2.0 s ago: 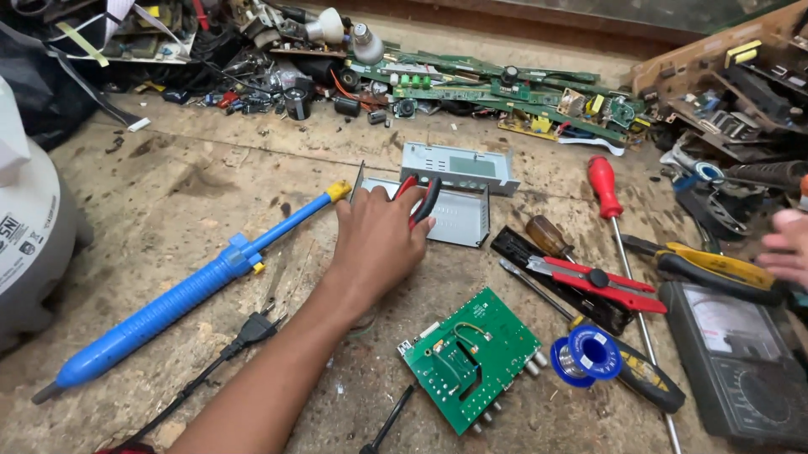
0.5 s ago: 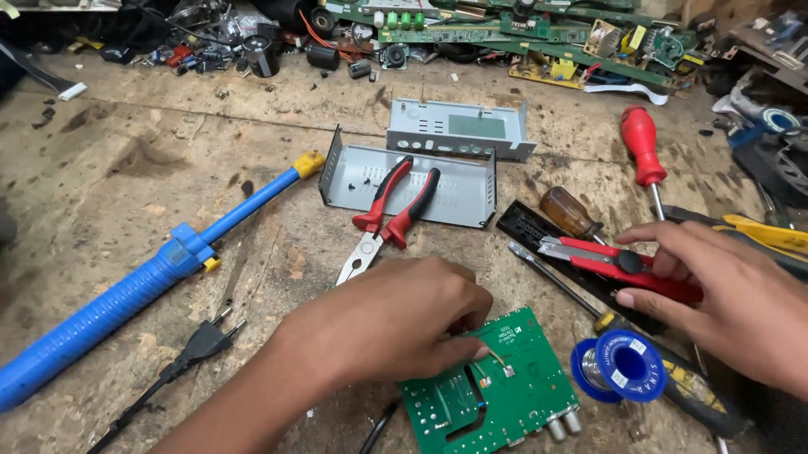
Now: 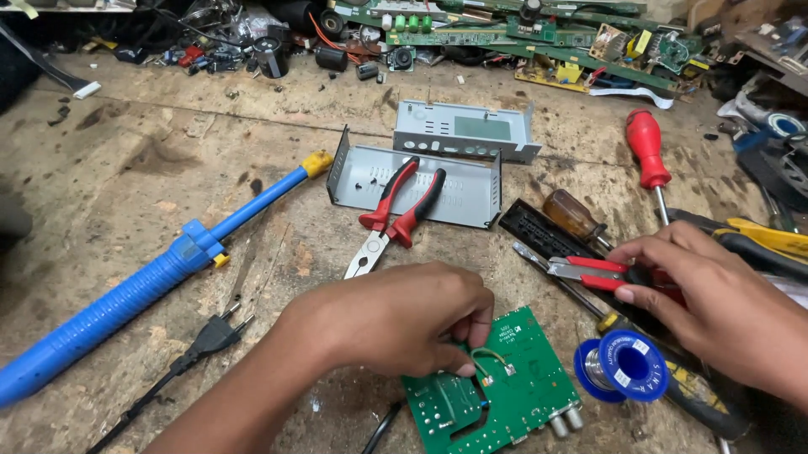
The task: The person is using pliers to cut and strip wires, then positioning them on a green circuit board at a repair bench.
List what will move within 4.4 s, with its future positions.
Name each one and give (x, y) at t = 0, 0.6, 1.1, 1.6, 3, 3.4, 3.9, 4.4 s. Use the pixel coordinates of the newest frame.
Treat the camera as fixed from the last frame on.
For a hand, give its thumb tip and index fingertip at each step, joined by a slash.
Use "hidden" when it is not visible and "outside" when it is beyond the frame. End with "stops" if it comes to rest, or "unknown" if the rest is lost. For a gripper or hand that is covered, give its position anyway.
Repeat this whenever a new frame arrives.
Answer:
red utility knife: (625, 280) (593, 325) (588, 328) (587, 323) (582, 327) (583, 326) (586, 327) (580, 331)
left hand: (461, 371)/(466, 350) (461, 354)/(476, 346) stops
right hand: (622, 295)/(616, 267) (551, 338)/(547, 327) (541, 350)/(539, 338) (540, 348)/(537, 334) (536, 348)/(534, 330) (536, 347)/(533, 331) (537, 351)/(536, 332) (532, 356)/(533, 337)

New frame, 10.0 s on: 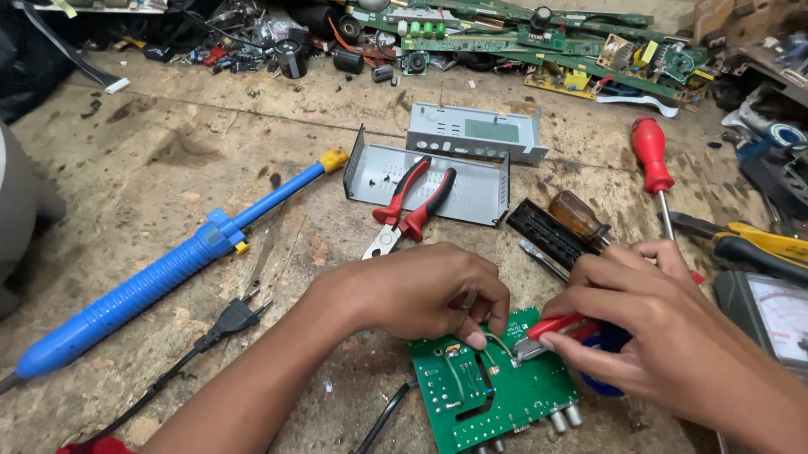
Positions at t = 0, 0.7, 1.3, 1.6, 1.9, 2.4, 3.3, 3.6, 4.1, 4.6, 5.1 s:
green circuit board: (495, 380) (494, 381) (497, 383) (497, 385) (496, 385) (497, 388) (500, 391) stops
red utility knife: (592, 320) (578, 328) (569, 331) (567, 337) (568, 326) (567, 335) (566, 336) (570, 344) (591, 327) (588, 330) (633, 295)
short green-yellow wire: (496, 339) (495, 340) (496, 342) (496, 341) (496, 341) (496, 344) (498, 346) (501, 350) stops
left hand: (478, 349)/(494, 340) (476, 348)/(493, 338) (478, 352)/(493, 342) (477, 346)/(493, 342) (477, 347)/(492, 341) (479, 352)/(494, 343) (482, 353)/(493, 344) (483, 355)/(495, 348) (482, 355)/(495, 350) (483, 352)/(495, 353) (469, 340)/(495, 359)
right hand: (544, 345)/(545, 333) (535, 350)/(535, 334) (526, 351)/(528, 339) (523, 359)/(527, 348) (526, 346)/(535, 333) (522, 352)/(527, 344) (521, 358)/(528, 345) (524, 365)/(529, 358) (545, 351)/(553, 341) (539, 360)/(549, 343) (581, 309)/(595, 289)

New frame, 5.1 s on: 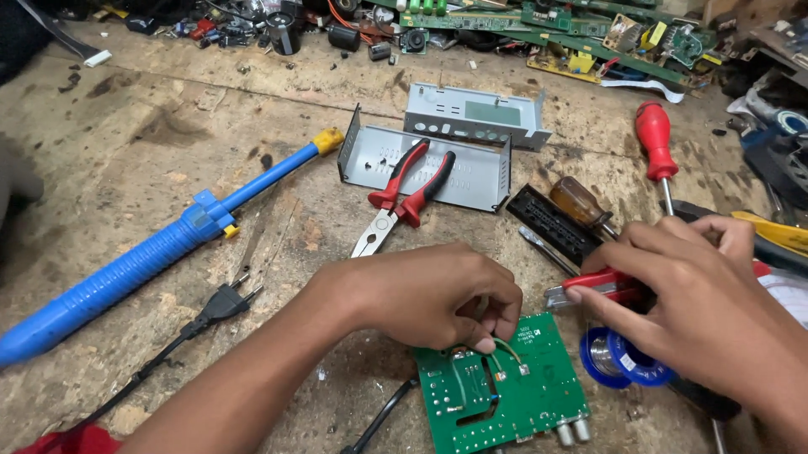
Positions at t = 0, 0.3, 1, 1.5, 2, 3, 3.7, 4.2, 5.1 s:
green circuit board: (502, 383) (505, 386) (503, 388) (502, 389) (502, 389) (503, 383) (448, 365) (456, 361) (452, 366)
red utility knife: (636, 284) (619, 275) (601, 262) (601, 262) (601, 262) (601, 262) (601, 262) (603, 264) (595, 309)
short green-yellow wire: (504, 344) (507, 347) (502, 347) (513, 368) (515, 373) hidden hidden hidden hidden
left hand: (467, 328)/(495, 348) (486, 339)/(504, 347) (476, 326)/(476, 323) (473, 329)/(479, 325) (473, 330)/(480, 327) (490, 346)/(541, 305) (423, 347)/(443, 284) (440, 327)/(452, 266) (454, 364)/(462, 292)
right hand: (581, 298)/(596, 278) (569, 299)/(564, 281) (516, 363)/(497, 349) (520, 368)/(515, 371) (524, 374)/(523, 373) (554, 307)/(548, 289) (535, 322)/(523, 287) (576, 282)/(559, 255) (532, 327)/(516, 300)

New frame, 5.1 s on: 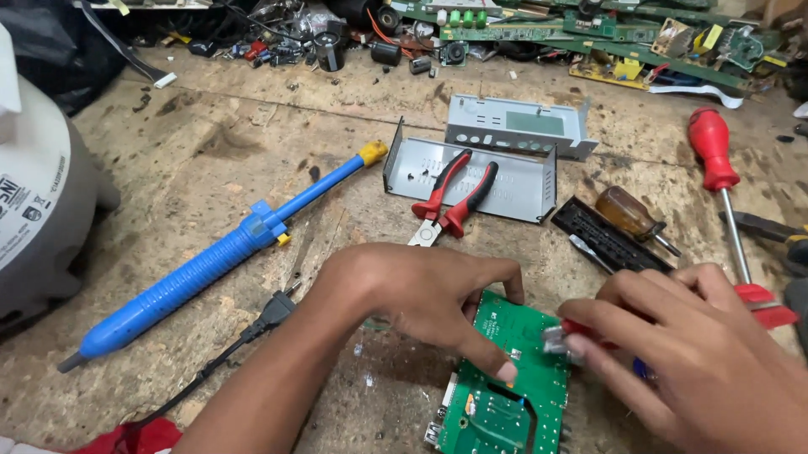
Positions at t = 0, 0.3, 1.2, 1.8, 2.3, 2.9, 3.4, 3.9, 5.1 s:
red utility knife: (656, 327) (629, 333) (627, 332) (626, 334) (619, 350) (622, 345) (619, 341) (622, 336) (615, 342)
right hand: (583, 343)/(566, 314) (547, 351)/(540, 321) (549, 353)/(536, 332) (551, 348)/(534, 329) (536, 375)/(526, 355) (540, 370)/(535, 354) (539, 362)/(532, 342) (539, 355)/(535, 335) (533, 372)/(529, 352)

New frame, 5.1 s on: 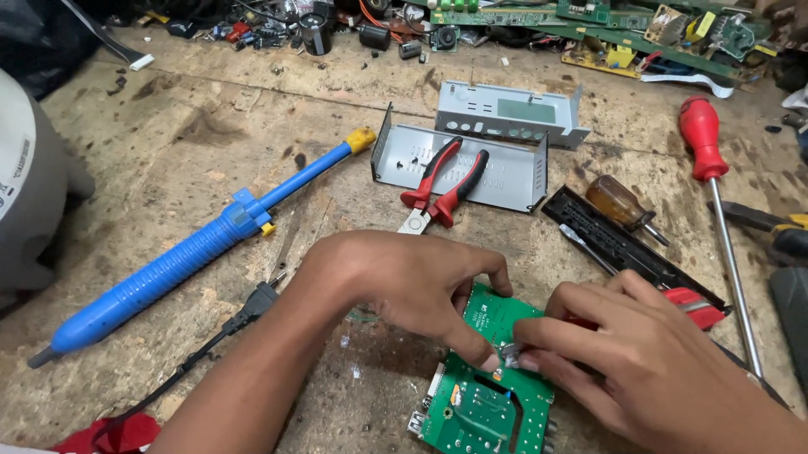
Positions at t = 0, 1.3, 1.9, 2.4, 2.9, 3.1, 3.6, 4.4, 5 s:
red utility knife: (606, 332) (634, 317) (612, 332) (608, 336) (606, 332) (606, 331) (623, 320) (631, 321) (600, 330)
left hand: (489, 367)/(499, 294) (496, 368)/(496, 294) (499, 372)/(497, 294) (500, 376)/(499, 297) (499, 373)/(501, 297) (500, 375)/(500, 296) (501, 373)/(499, 296) (519, 303)/(521, 292) (516, 302)/(511, 287)
right hand: (523, 362)/(520, 342) (557, 339)/(555, 307) (532, 359)/(535, 340) (530, 370)/(529, 352) (532, 366)/(538, 344) (534, 361)/(537, 341) (543, 350)/(543, 324) (550, 351)/(552, 324) (527, 361)/(532, 337)

